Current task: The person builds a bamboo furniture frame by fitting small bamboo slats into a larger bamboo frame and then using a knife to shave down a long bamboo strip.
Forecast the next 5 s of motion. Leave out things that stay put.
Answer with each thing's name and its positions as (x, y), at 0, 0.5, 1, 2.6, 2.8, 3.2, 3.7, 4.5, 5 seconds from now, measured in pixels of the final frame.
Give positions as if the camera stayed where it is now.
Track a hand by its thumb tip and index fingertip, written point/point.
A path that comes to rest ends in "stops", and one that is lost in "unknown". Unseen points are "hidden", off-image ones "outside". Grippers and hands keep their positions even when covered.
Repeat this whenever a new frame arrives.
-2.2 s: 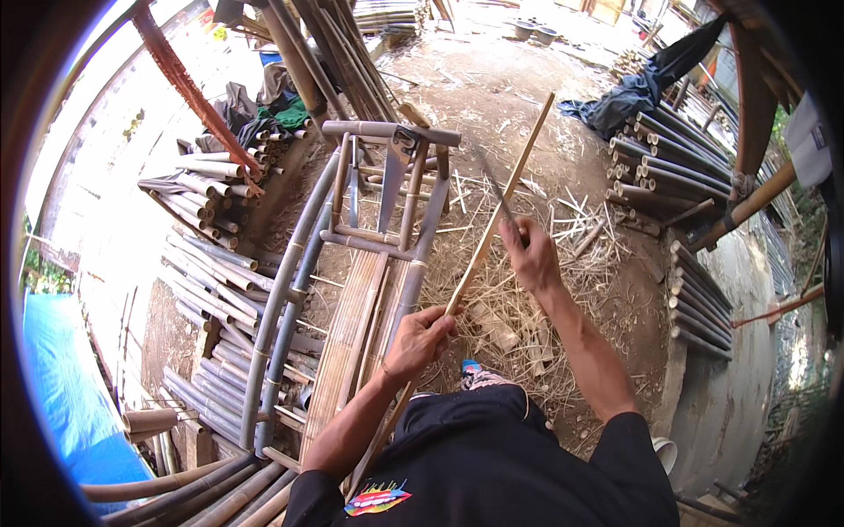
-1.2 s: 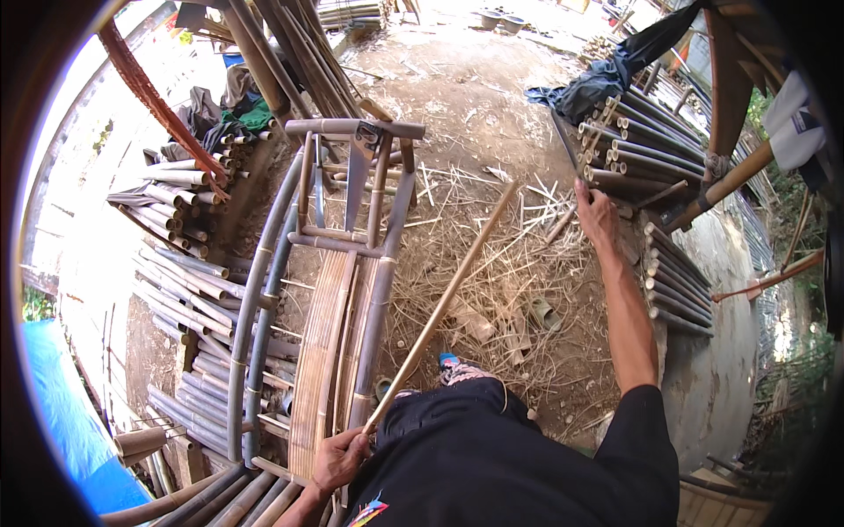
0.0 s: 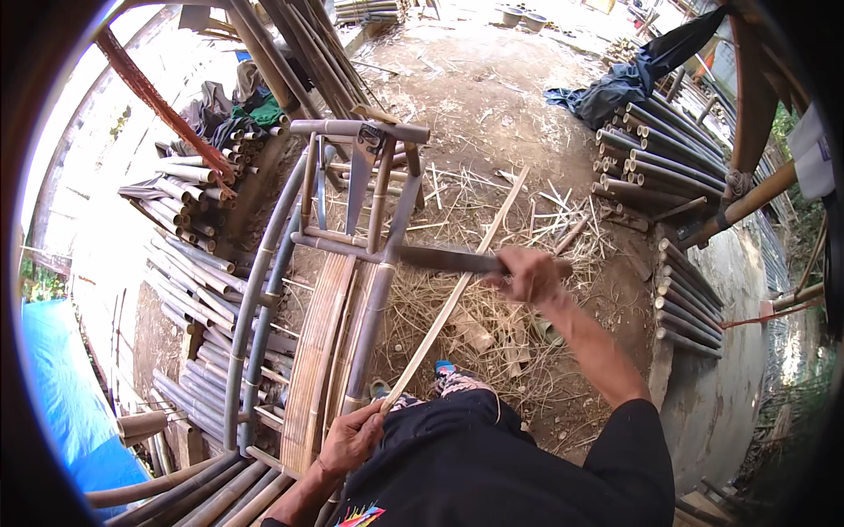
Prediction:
large knife with wooden handle: (475, 263) (477, 229) (352, 218) (306, 244) (323, 263) (340, 275) (332, 269) (389, 275) (391, 305)
thin bamboo strip: (442, 316) (200, 343) (232, 361) (296, 332) (300, 331) (314, 332) (305, 349) stops
long flat bamboo slat: (340, 349) (340, 349) (340, 349) (340, 349) (340, 349) (340, 349) (340, 349) (309, 346) (320, 364)
left hand: (379, 417)/(388, 404) (188, 348)/(186, 333) (198, 391)/(200, 381) (287, 319)/(294, 334) (291, 319)/(295, 335) (306, 323)/(307, 338) (322, 331)/(308, 331) (346, 370)/(338, 368) (362, 375)/(361, 370)
right hand: (501, 258)/(513, 257) (464, 239)/(471, 248) (341, 206)/(346, 219) (315, 259)/(310, 243) (335, 274)/(328, 262) (350, 284)/(344, 273) (343, 273)/(336, 265) (396, 291)/(395, 277) (402, 322)/(392, 305)

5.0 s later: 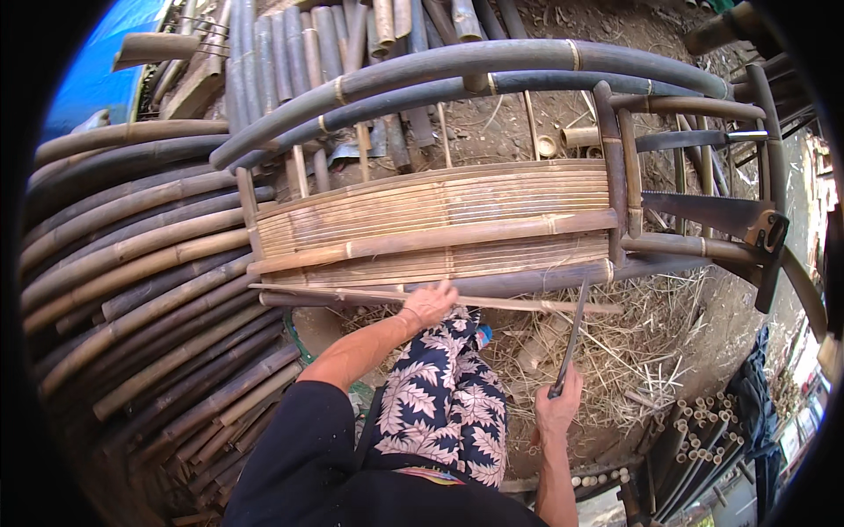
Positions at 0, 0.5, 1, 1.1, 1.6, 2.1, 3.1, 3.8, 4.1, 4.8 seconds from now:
large knife with wooden handle: (568, 356) (555, 434) (536, 483) (537, 494) outside outside outside (499, 494) (507, 443) (496, 378)
long flat bamboo slat: (435, 299) (414, 387) (211, 427) hidden outside outside outside outside outside (550, 486)
left hand: (443, 303)/(448, 294) (457, 467)/(449, 439) unknown
right hand: (549, 386)/(568, 359) (534, 462)/(541, 441) (501, 496)/(521, 483) (501, 499)/(517, 491) outside outside outside (469, 505)/(480, 494) (457, 467)/(468, 456) (475, 403)/(478, 396)

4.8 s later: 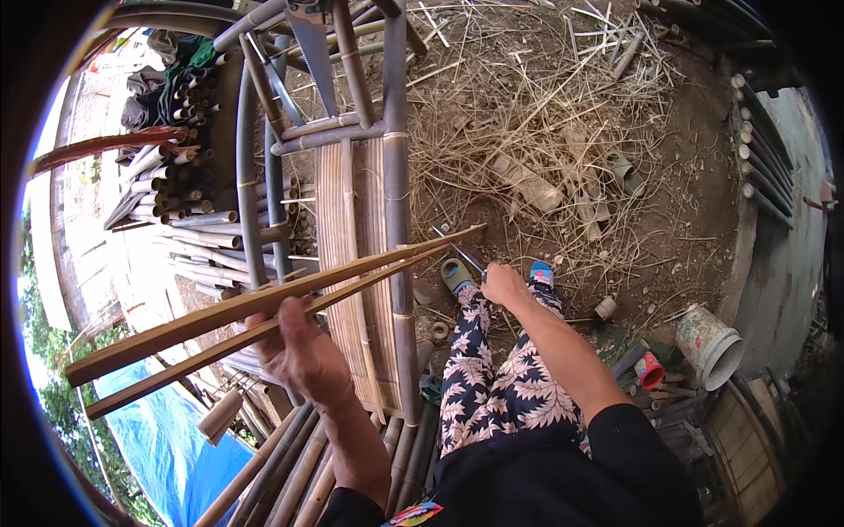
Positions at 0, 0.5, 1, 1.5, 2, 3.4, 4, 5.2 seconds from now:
large knife with wooden handle: (468, 258) (420, 251) (486, 239) (458, 228) (498, 240) (648, 299) (504, 198) (483, 186)
long flat bamboo slat: (310, 283) (379, 261) (397, 289) (353, 368) (352, 339) (439, 235) (543, 190) (478, 189)
narrow bamboo strip: (283, 320) (329, 325) (334, 340) (338, 351) (320, 323) (294, 278) stops
left hand: (280, 312)/(265, 295) (306, 297)/(303, 299) (245, 364)/(257, 369) (292, 455)/(300, 453) (316, 428)/(317, 425) (327, 212)/(382, 263) (487, 295)/(498, 257) (437, 178)/(447, 196)
right hand: (490, 286)/(493, 279) (448, 280)/(459, 271) (479, 249)/(481, 258) (480, 258)/(497, 246) (512, 272)/(532, 270) (640, 308)/(648, 284) (530, 235)/(541, 233) (503, 206)/(510, 209)

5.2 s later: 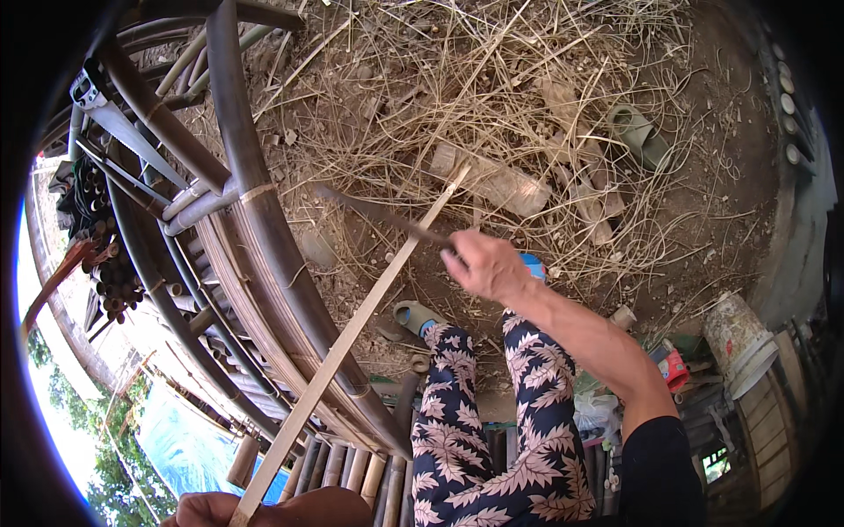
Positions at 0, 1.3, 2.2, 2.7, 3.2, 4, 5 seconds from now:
long flat bamboo slat: (350, 336) outside hidden hidden hidden hidden hidden

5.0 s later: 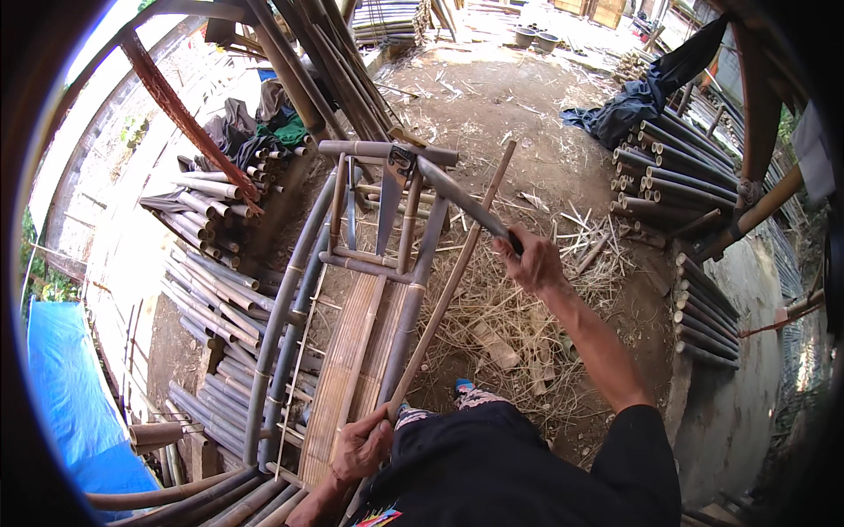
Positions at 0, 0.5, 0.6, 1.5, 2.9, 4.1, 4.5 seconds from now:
large knife with wooden handle: (481, 216) (443, 245) (404, 314) (523, 187) (469, 234) (622, 191) (462, 288)
long flat bamboo slat: (438, 314) (413, 293) (413, 287) (457, 325) (444, 302) (423, 345) (308, 234)
left hand: (385, 423)/(393, 407) (379, 354)/(397, 338) (391, 324)/(407, 308) (401, 407)/(421, 389) (424, 379)/(434, 368) (355, 450)/(362, 440) (336, 257)/(330, 241)
right hand: (498, 245)/(512, 251) (463, 278)/(483, 278) (427, 324)/(450, 304) (527, 213)/(538, 230) (510, 245)/(523, 253) (617, 195)/(610, 223) (452, 296)/(450, 306)

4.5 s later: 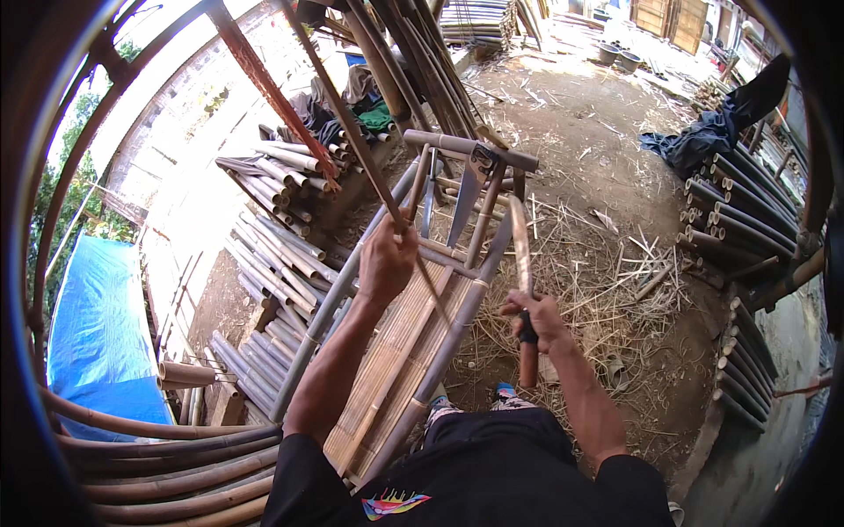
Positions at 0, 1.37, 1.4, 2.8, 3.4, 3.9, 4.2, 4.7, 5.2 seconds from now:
large knife with wooden handle: (524, 283) (575, 214) (591, 210) (487, 289) (541, 222) (509, 267) (523, 246) (515, 272) (501, 290)
long flat bamboo slat: (389, 208) (526, 293) (529, 295) (508, 243) (522, 266) (498, 254) (515, 270) (510, 290) (517, 273)
left hand: (413, 234)/(409, 218) (469, 371)/(473, 361) (464, 383)/(467, 371) (478, 305)/(488, 297) (442, 374)/(453, 363) (453, 329)/(473, 321) (462, 339)/(485, 330) (439, 377)/(465, 371) (469, 350)/(484, 350)
right hand: (514, 289)/(509, 300) (574, 247)/(590, 260) (586, 241)/(601, 255) (501, 312)/(523, 309) (564, 258)/(572, 259) (529, 296)/(545, 296) (527, 283)/(546, 285) (533, 299)/(548, 292) (518, 316)/(539, 309)

